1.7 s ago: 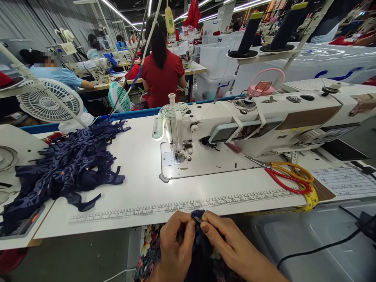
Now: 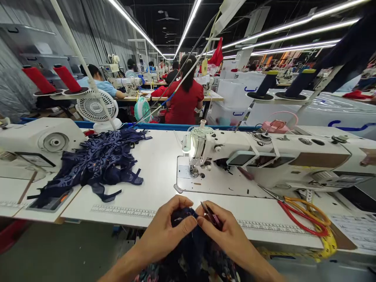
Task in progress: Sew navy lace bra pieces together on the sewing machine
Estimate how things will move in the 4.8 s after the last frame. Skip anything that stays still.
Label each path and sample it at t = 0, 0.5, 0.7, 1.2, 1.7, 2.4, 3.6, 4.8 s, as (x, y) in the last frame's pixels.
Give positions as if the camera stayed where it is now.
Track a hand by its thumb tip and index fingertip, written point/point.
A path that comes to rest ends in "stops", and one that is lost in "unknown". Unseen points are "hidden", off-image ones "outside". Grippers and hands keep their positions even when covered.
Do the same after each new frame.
navy lace bra: (191, 241) (193, 246) (195, 245) (199, 247) (161, 224) (171, 166) (170, 158) (175, 156)
pink thread snips: (211, 216) (217, 228) (215, 217) (215, 217) (173, 196) hidden (233, 183) (233, 183)
left hand: (194, 212)/(194, 209) (197, 217)/(198, 222) (199, 217)/(199, 223) (202, 217)/(201, 223) (164, 187)/(163, 192) (190, 180)/(191, 184) (182, 184)/(186, 178) (192, 181)/(194, 179)
right hand: (197, 214)/(203, 223) (204, 221)/(199, 222) (201, 214)/(205, 222) (202, 213)/(203, 218) (165, 196)/(167, 200) (216, 182)/(214, 178) (195, 177)/(194, 182) (202, 178)/(198, 182)

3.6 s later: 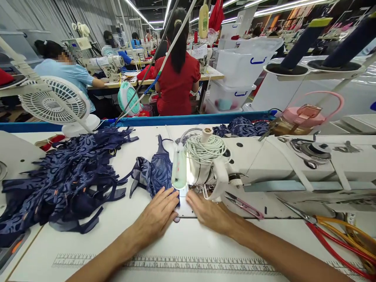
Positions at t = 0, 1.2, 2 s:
navy lace bra: (159, 172) (166, 167) (164, 165)
left hand: (176, 210)/(181, 200) (190, 203)/(193, 198) unknown
right hand: (194, 199)/(193, 203) (204, 200)/(198, 203) (204, 200)/(206, 211)

